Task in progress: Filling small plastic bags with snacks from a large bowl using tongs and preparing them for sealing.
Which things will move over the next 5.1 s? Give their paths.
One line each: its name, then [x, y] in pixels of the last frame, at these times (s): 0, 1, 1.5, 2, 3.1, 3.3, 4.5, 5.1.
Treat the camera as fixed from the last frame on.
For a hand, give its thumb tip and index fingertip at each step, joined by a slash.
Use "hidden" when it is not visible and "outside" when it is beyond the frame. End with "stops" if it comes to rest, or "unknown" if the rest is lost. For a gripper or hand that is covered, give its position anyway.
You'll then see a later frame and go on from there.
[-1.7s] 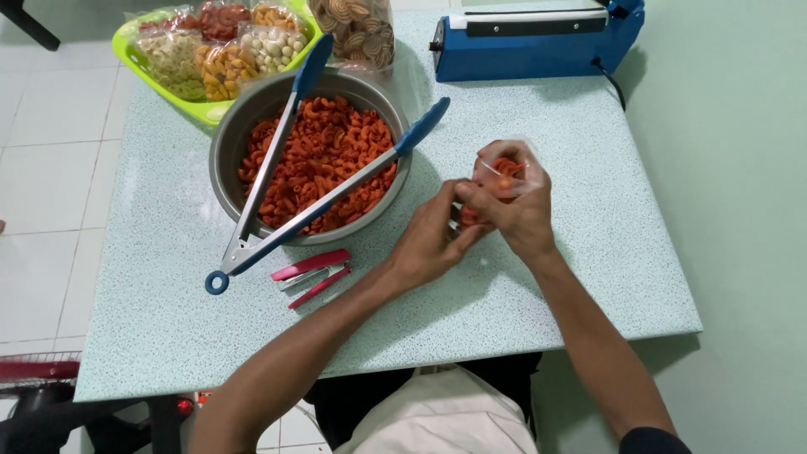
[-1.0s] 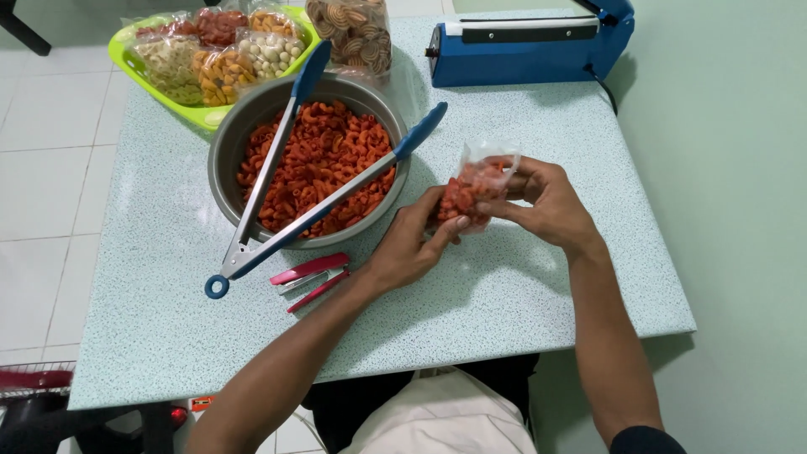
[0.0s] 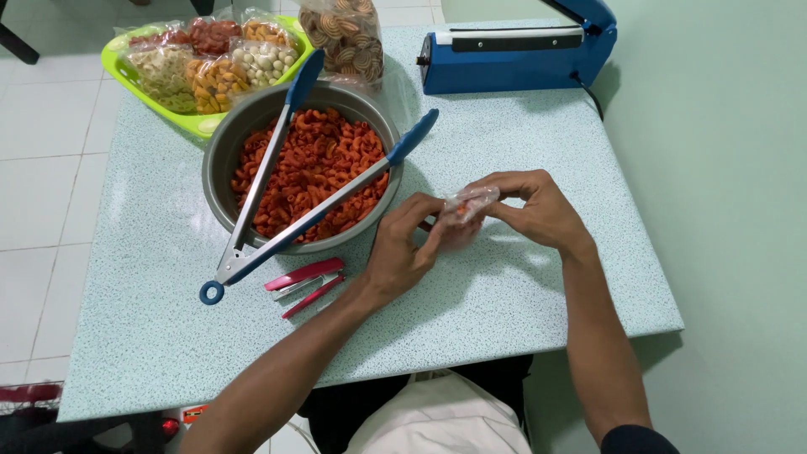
left hand: [447, 221]/[452, 211] [449, 222]/[449, 216] [456, 229]/[457, 233] [448, 217]/[449, 221] [467, 245]/[458, 211] [467, 242]/[461, 220] [469, 238]/[461, 220] [466, 241]/[458, 203]
right hand: [471, 208]/[461, 196] [469, 218]/[469, 214] [468, 224]/[469, 221] [464, 230]/[464, 206] [476, 196]/[481, 202] [475, 193]/[472, 184] [461, 218]/[460, 179] [466, 209]/[463, 170]

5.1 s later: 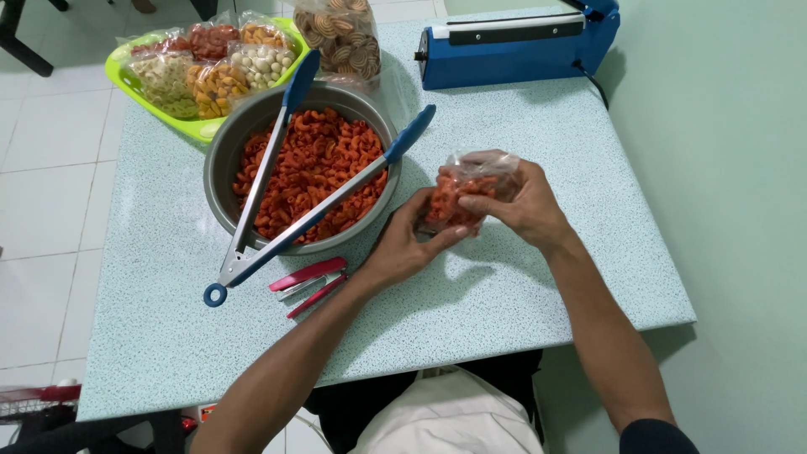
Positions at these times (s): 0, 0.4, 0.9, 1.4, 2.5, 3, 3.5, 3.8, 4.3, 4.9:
small clear plastic bag of red snacks: [467, 193] [498, 162] [491, 172] [464, 207] [471, 220] [461, 215] stops
left hand: [466, 236]/[457, 199] [466, 238]/[443, 199] [445, 222]/[449, 236] [463, 223]/[456, 220] [452, 219]/[465, 232] [438, 212]/[454, 211] [440, 215]/[457, 211] [458, 231]/[447, 178] [439, 224]/[450, 216] [437, 223]/[450, 206]
right hand: [464, 205]/[460, 165] [491, 168]/[508, 125] [487, 177]/[495, 136] [471, 182]/[447, 172] [472, 208]/[437, 176] [468, 206]/[463, 183] [467, 201]/[463, 184] [480, 210]/[477, 207] [480, 234]/[470, 215] [479, 221]/[483, 219]

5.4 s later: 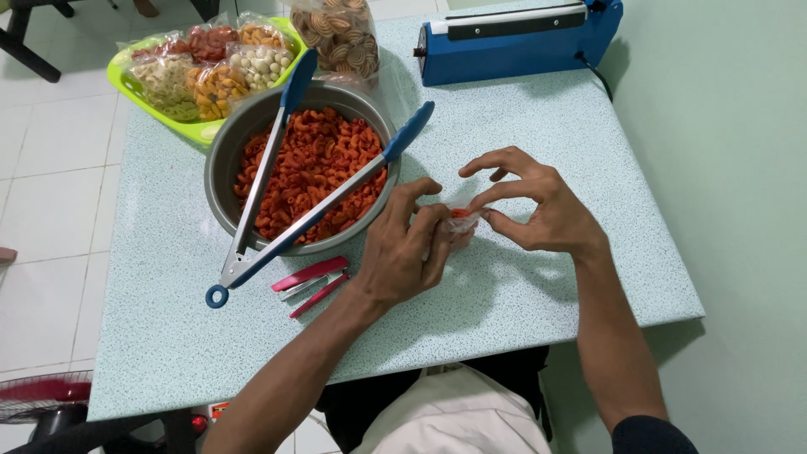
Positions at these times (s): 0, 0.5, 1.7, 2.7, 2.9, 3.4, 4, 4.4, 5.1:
left hand: [444, 220]/[448, 218] [442, 236]/[444, 232] [445, 242]/[449, 236] [474, 242]/[460, 216] [474, 242]/[464, 220] [466, 240]/[460, 235] [467, 240]/[464, 229] [461, 242]/[459, 240] [402, 278]/[400, 266]
right hand: [480, 213]/[469, 213] [490, 208]/[479, 215] [445, 261]/[425, 196] [426, 250]/[429, 200] [422, 251]/[426, 197] [426, 239]/[428, 194] [424, 237]/[427, 201] [430, 228]/[427, 202] [432, 230]/[441, 193]

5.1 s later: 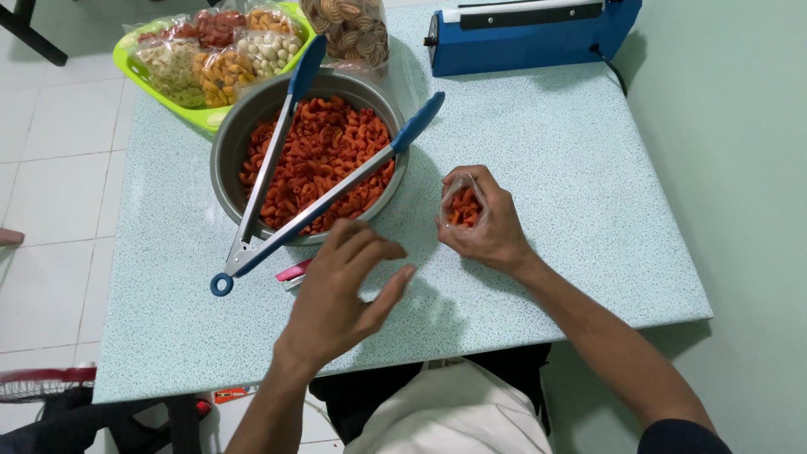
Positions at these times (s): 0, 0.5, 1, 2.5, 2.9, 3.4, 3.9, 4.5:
small clear plastic bag of red snacks: [464, 207] [460, 209] [458, 208] [453, 209] [448, 210] [445, 210] [433, 200] [436, 187]
blue and steel tongs: [325, 201] [325, 201] [321, 206] [200, 176] [215, 107] [231, 84] [226, 97] [198, 79]
left hand: [408, 272]/[406, 260] [316, 292]/[282, 261] [308, 235]/[220, 187] [308, 182]/[196, 113] [315, 148]/[222, 68] [339, 153]/[311, 108] [338, 157]/[291, 93] [312, 111]/[265, 99]
right hand: [439, 224]/[449, 187] [438, 221]/[441, 185] [441, 224]/[444, 181] [426, 229]/[432, 186] [413, 234]/[431, 195] [408, 237]/[426, 188] [402, 226]/[415, 188] [400, 207]/[416, 182]

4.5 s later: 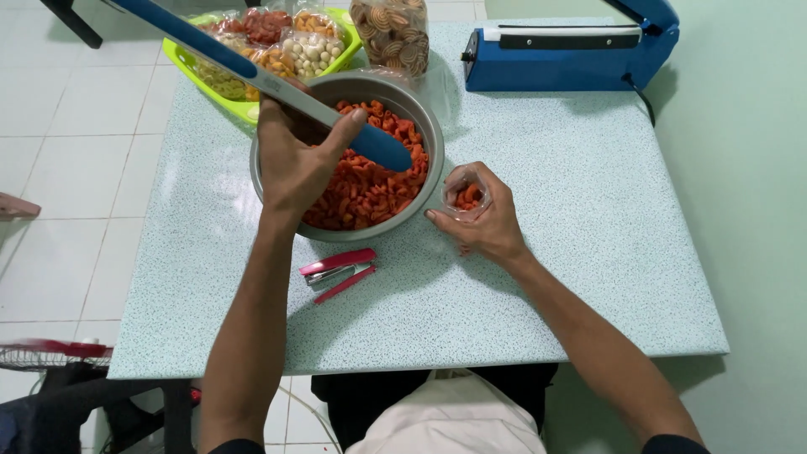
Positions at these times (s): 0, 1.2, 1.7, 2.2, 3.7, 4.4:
small clear plastic bag of red snacks: [468, 197] [456, 207] [456, 208] [456, 207] [453, 216] [450, 220]
blue and steel tongs: [256, 73] [266, 80] [261, 84] [260, 82] [240, 81] [295, 113]
left hand: [360, 113]/[315, 97] [360, 123]/[290, 84] [362, 126]/[302, 97] [366, 129]/[307, 101] [348, 110]/[306, 102] [407, 161]/[360, 127]
right hand: [430, 213]/[448, 191] [420, 226]/[440, 195] [421, 227]/[439, 195] [420, 227]/[440, 193] [416, 233]/[433, 199] [415, 229]/[435, 198]

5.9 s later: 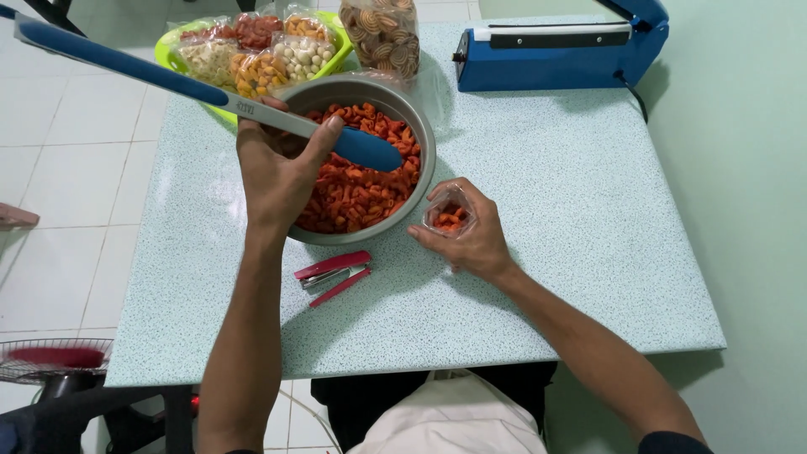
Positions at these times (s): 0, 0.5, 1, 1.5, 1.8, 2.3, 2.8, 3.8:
small clear plastic bag of red snacks: [449, 216] [450, 215] [448, 214] [450, 221] [449, 217] [469, 204] [456, 208] [453, 208]
blue and steel tongs: [223, 97] [231, 99] [216, 106] [299, 137] [277, 140] [214, 124] [233, 107] [255, 108]
left hand: [331, 121]/[289, 108] [343, 129]/[295, 112] [337, 127]/[297, 113] [409, 177]/[361, 135] [396, 172]/[348, 128] [344, 132]/[287, 108] [336, 135]/[273, 112] [352, 133]/[296, 114]
right hand: [414, 232]/[428, 202] [414, 236]/[429, 204] [410, 233]/[427, 201] [413, 232]/[437, 197] [410, 230]/[430, 194] [430, 212]/[453, 191] [416, 224]/[441, 190] [417, 226]/[435, 191]

